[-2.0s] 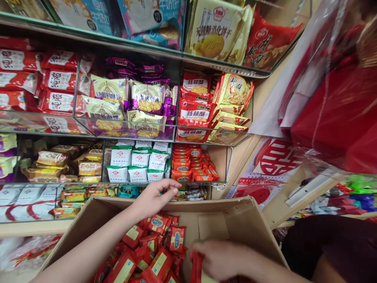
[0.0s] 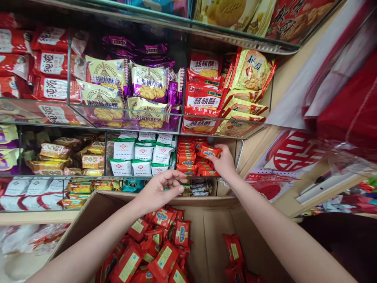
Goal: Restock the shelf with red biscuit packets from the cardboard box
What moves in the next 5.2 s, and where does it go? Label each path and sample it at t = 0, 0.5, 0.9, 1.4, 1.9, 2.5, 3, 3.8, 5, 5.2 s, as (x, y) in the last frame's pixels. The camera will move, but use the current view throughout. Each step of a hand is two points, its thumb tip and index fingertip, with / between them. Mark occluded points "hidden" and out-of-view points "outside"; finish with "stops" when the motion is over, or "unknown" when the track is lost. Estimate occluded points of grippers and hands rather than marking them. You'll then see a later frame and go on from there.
red biscuit packet: (209, 152) (199, 147) (201, 149) stops
red biscuit packet: hidden hidden hidden hidden hidden hidden hidden (182, 247) (188, 188) (189, 189)
left hand: (185, 188)/(185, 178) (184, 187)/(185, 187) (183, 188)/(185, 188) (183, 188)/(184, 189) (183, 188)/(184, 188) (182, 188)/(183, 187) (182, 188)/(183, 187) (181, 183)/(185, 183) (184, 196)/(188, 169) (184, 196)/(189, 173)
right hand: (211, 155)/(215, 146) (199, 151)/(199, 142) (201, 152)/(199, 141) (208, 157)/(204, 147) (204, 172)/(201, 170) unknown

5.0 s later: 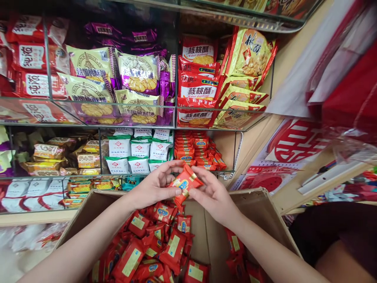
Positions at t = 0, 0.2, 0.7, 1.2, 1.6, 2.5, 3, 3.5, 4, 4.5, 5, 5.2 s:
red biscuit packet: (185, 184) (186, 185) (190, 183) (201, 145) (199, 144) (200, 143) (200, 145) (200, 143) (202, 145) stops
red biscuit packet: (196, 273) (196, 273) (196, 273) (196, 273) (196, 273) (196, 273) hidden hidden hidden hidden (191, 235) (191, 205)
left hand: (181, 192)/(184, 164) (181, 192)/(185, 169) (184, 189)/(187, 176) (181, 185)/(183, 179) (181, 185)/(183, 182) (181, 185)/(183, 184) (181, 185)/(183, 184) (181, 185)/(183, 183) (180, 185)/(182, 182) (181, 186)/(183, 183) (181, 184)/(185, 182) (184, 190)/(190, 185)
right hand: (191, 192)/(190, 170) (186, 192)/(189, 173) (192, 186)/(196, 171) (203, 148)/(199, 141) (199, 146)/(200, 135) (201, 151)/(197, 137) (205, 148)/(203, 134) (205, 148)/(200, 134) (207, 148)/(206, 135) unknown

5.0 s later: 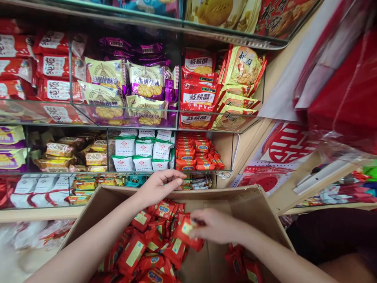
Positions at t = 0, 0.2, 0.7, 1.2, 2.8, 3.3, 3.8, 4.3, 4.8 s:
red biscuit packet: (190, 231) (190, 200) (187, 195) (189, 186) hidden hidden hidden hidden hidden
red biscuit packet: (176, 249) (176, 249) (176, 249) (176, 249) (176, 249) (176, 249) (193, 277) (188, 213) (191, 203)
left hand: (181, 181)/(185, 180) (184, 186)/(190, 182) (182, 182)/(193, 180) (187, 194)/(184, 176) (184, 185)/(186, 184) (186, 185)/(186, 183) (185, 186)/(185, 183) (187, 207)/(194, 190) (186, 213)/(195, 196)
right hand: (190, 242)/(189, 235) (192, 199)/(188, 200) (202, 195)/(190, 191) (192, 201)/(199, 176) (208, 147)/(209, 147) (190, 234)/(192, 233) outside/(195, 268) (195, 201)/(200, 205) (205, 192)/(205, 198)

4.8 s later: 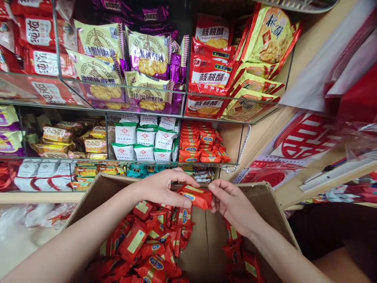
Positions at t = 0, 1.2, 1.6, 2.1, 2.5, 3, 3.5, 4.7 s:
red biscuit packet: (196, 196) (228, 151) hidden hidden hidden hidden hidden hidden
left hand: (190, 206)/(199, 188) (193, 184)/(194, 182) (190, 189)/(193, 185) (188, 189)/(193, 185) (188, 189)/(192, 185) (188, 189)/(192, 185) (187, 188)/(190, 186) (186, 182)/(189, 181)
right hand: (211, 185)/(210, 191) (230, 158)/(239, 143) (215, 124)/(212, 124) (209, 125)/(209, 121) unknown

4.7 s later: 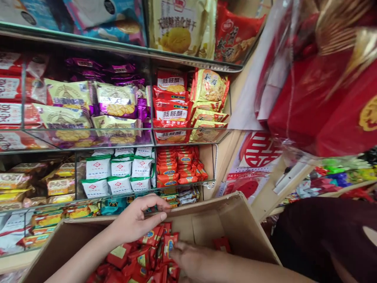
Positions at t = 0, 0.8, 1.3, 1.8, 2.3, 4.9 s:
red biscuit packet: (170, 247) (176, 260) (172, 219) (169, 213) (173, 212) hidden

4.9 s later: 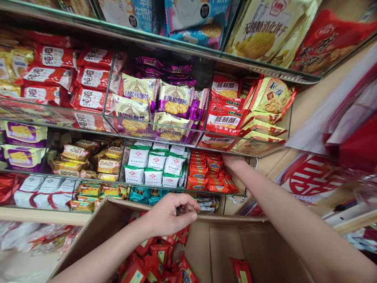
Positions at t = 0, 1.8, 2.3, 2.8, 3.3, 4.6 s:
right hand: (218, 148)/(219, 142) (230, 168)/(228, 168) (219, 150)/(216, 144) unknown

